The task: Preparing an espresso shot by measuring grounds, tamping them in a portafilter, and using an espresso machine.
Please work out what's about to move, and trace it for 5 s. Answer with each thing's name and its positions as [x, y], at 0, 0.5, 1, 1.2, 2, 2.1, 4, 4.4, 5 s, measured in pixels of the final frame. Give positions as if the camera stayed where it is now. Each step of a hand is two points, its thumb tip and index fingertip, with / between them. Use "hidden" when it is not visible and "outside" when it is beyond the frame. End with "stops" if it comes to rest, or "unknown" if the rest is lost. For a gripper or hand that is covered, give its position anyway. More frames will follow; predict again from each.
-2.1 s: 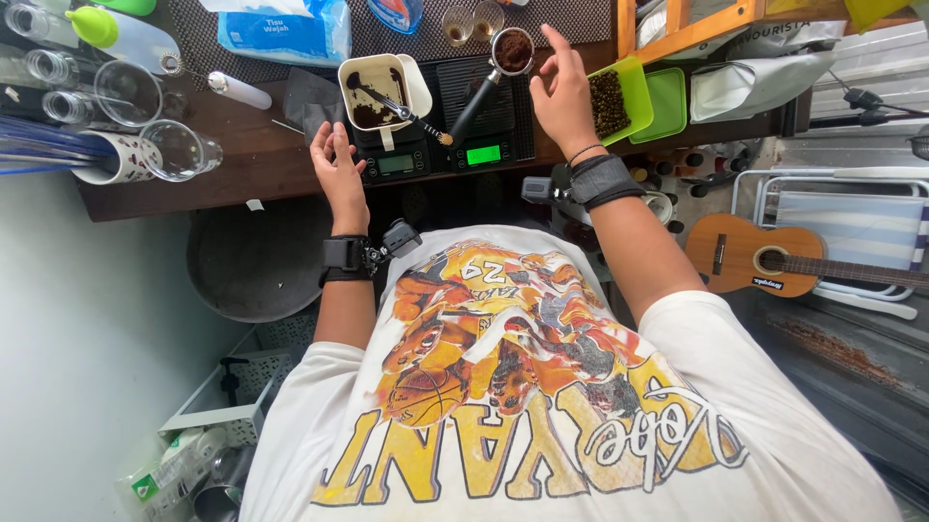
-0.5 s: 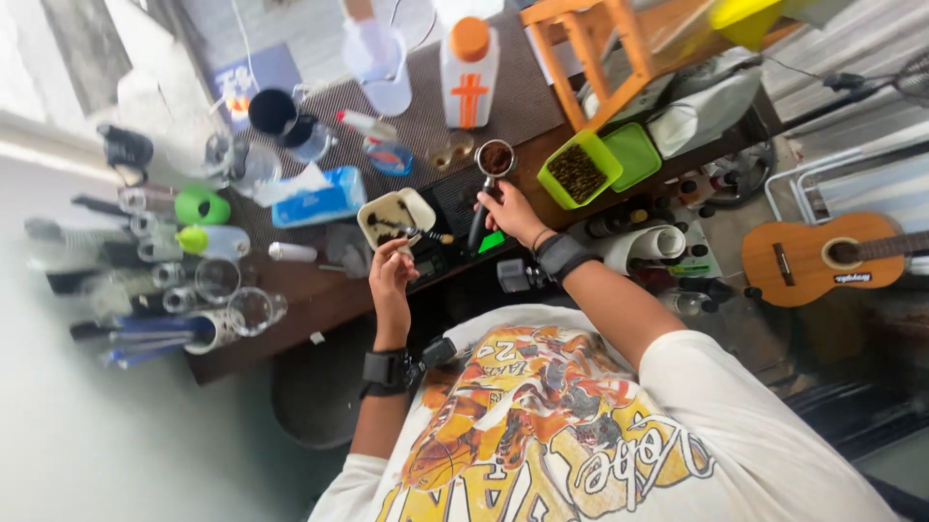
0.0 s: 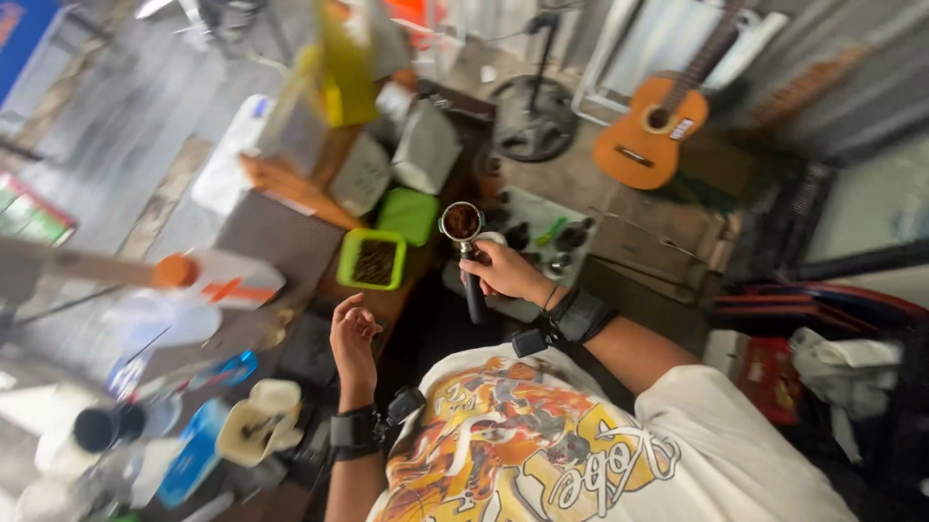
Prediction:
portafilter with black handle: [466, 242] [661, 271] [699, 320] [721, 328] [858, 372] [868, 393] [857, 504] [838, 509] [852, 520]
left hand: [348, 313]/[359, 297] [521, 226]/[534, 224] [556, 211]/[570, 217] [578, 208]/[590, 214] [765, 271]/[764, 285] [796, 314]/[784, 323] [836, 494]/[826, 501] [816, 499]/[814, 506] [830, 510]/[823, 518]
right hand: [464, 266]/[462, 263] [636, 286]/[635, 288] [667, 321]/[663, 324] [686, 327]/[681, 327] [818, 368]/[809, 371] [829, 387]/[823, 390] unknown

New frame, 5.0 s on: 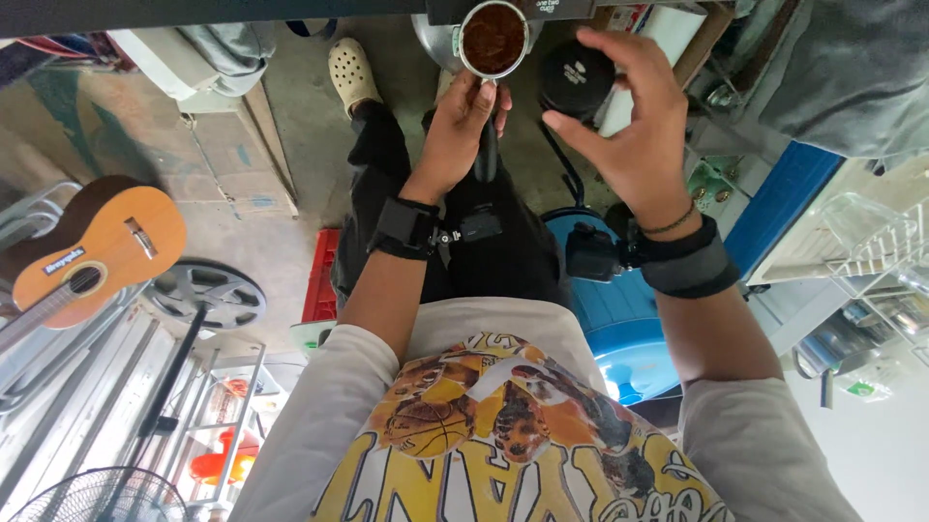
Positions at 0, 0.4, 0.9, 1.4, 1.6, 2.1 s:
round black and silver coffee distributor: [575, 78] [522, 38] [503, 37] [490, 46] stops
right hand: [554, 117]/[589, 43] [516, 79]/[537, 7] [499, 74]/[516, 2] [497, 83]/[484, 6] [509, 86]/[489, 13] [506, 81]/[490, 9]

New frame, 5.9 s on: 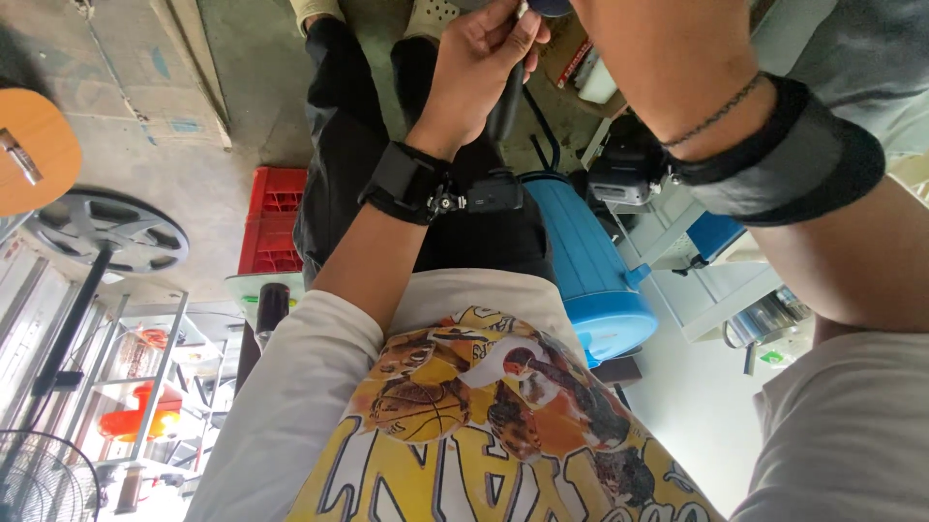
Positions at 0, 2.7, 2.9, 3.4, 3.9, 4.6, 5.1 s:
portafilter with black handle: [511, 80] [509, 56] [507, 48] [509, 35] [502, 37] [511, 35] [494, 69]
left hand: [530, 27]/[549, 1] [509, 30]/[521, 25] [505, 28]/[521, 16] [504, 19]/[518, 25] [499, 19]/[512, 13] [506, 23]/[519, 21] [491, 35]/[502, 7]

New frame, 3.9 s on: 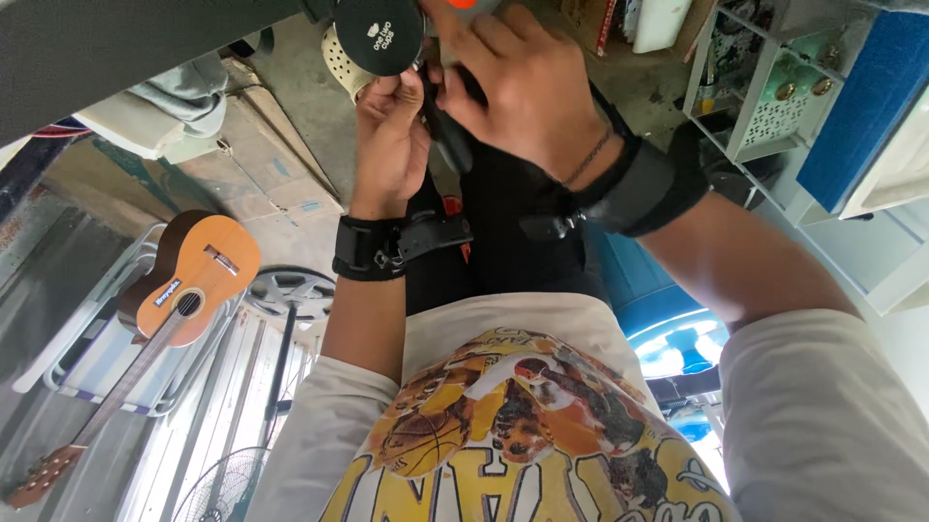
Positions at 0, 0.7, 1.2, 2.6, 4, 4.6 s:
portafilter with black handle: [422, 87] [425, 84] [438, 112] [437, 40] [449, 85] [447, 88]
round black and silver coffee distributor: [380, 33] [381, 33] hidden [463, 81] [392, 53] [380, 65]
left hand: [410, 75]/[425, 62] [414, 78]/[429, 68] [421, 85]/[422, 57] [435, 77]/[460, 46] [451, 78]/[471, 61] [448, 77]/[474, 68]
right hand: [465, 75]/[436, 4] [456, 39]/[435, 8] unknown

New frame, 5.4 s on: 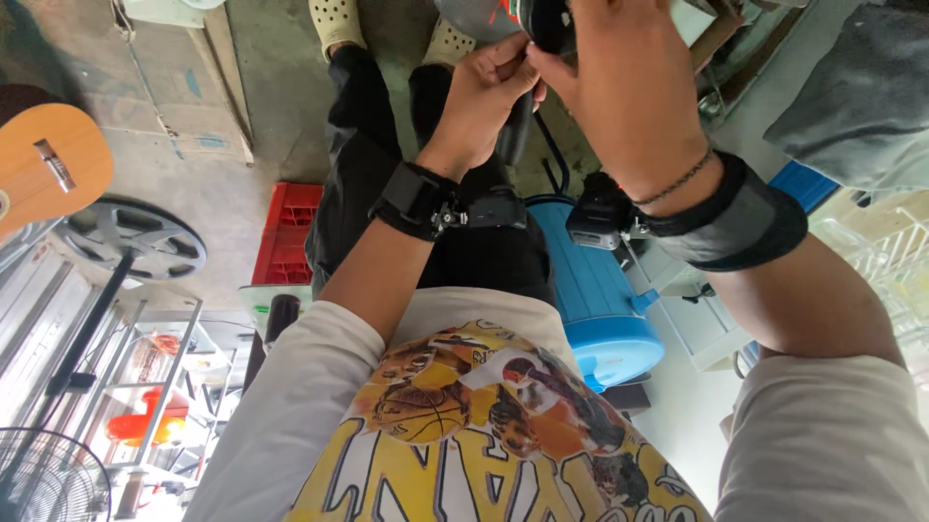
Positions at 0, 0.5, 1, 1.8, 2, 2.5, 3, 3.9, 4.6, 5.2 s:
portafilter with black handle: [528, 70] [549, 29] [536, 34] [534, 33] [538, 30] [540, 28] [544, 24] [530, 33] [532, 18] [505, 22]
round black and silver coffee distributor: [547, 19] hidden hidden hidden hidden hidden hidden hidden outside outside
left hand: [538, 62]/[555, 46] [537, 57]/[557, 26] [536, 55]/[560, 41] [533, 57]/[552, 47] [532, 55]/[548, 52] [540, 54]/[560, 45] [534, 58]/[558, 57] [544, 46]/[556, 46] outside/[546, 51] [548, 46]/[544, 38]

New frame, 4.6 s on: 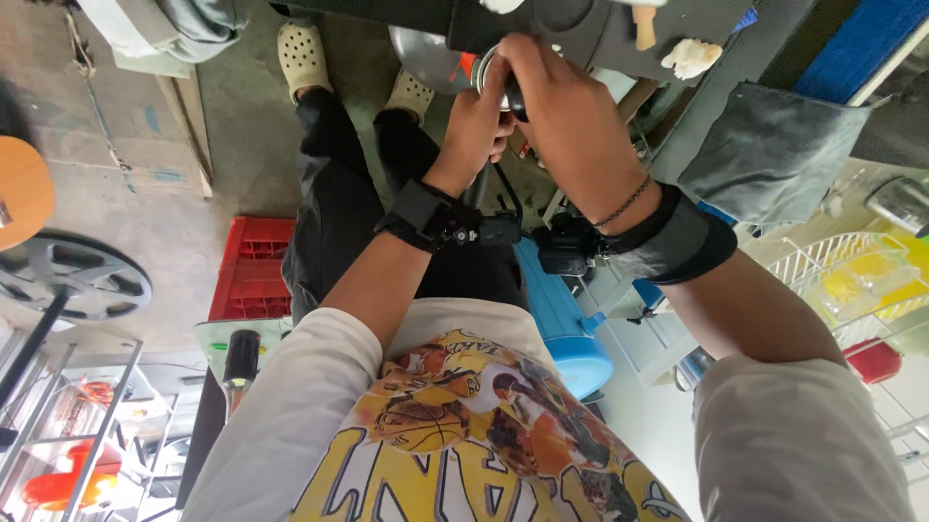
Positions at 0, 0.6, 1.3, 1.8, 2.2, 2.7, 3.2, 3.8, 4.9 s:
portafilter with black handle: [491, 87] [468, 88] [480, 90] [484, 84] [483, 82] [460, 102] [273, 95] [230, 17] [190, 20]
steel tamper with black handle: [507, 81] [500, 73] [497, 73] [501, 71] [517, 102] [611, 63] [581, 15] [581, 15] hidden
left hand: [497, 67]/[503, 112] [504, 109]/[501, 102] [511, 109]/[503, 114] [514, 103]/[513, 99] [520, 103]/[517, 63] [415, 61]/[467, 119] [291, 92]/[301, 136] outside unknown
right hand: [513, 101]/[511, 56] [467, 93]/[504, 106] [480, 96]/[500, 103] [479, 97]/[497, 98] [470, 130]/[491, 90] [571, 77]/[601, 49] [402, 156]/[402, 147] [212, 68]/outside outside

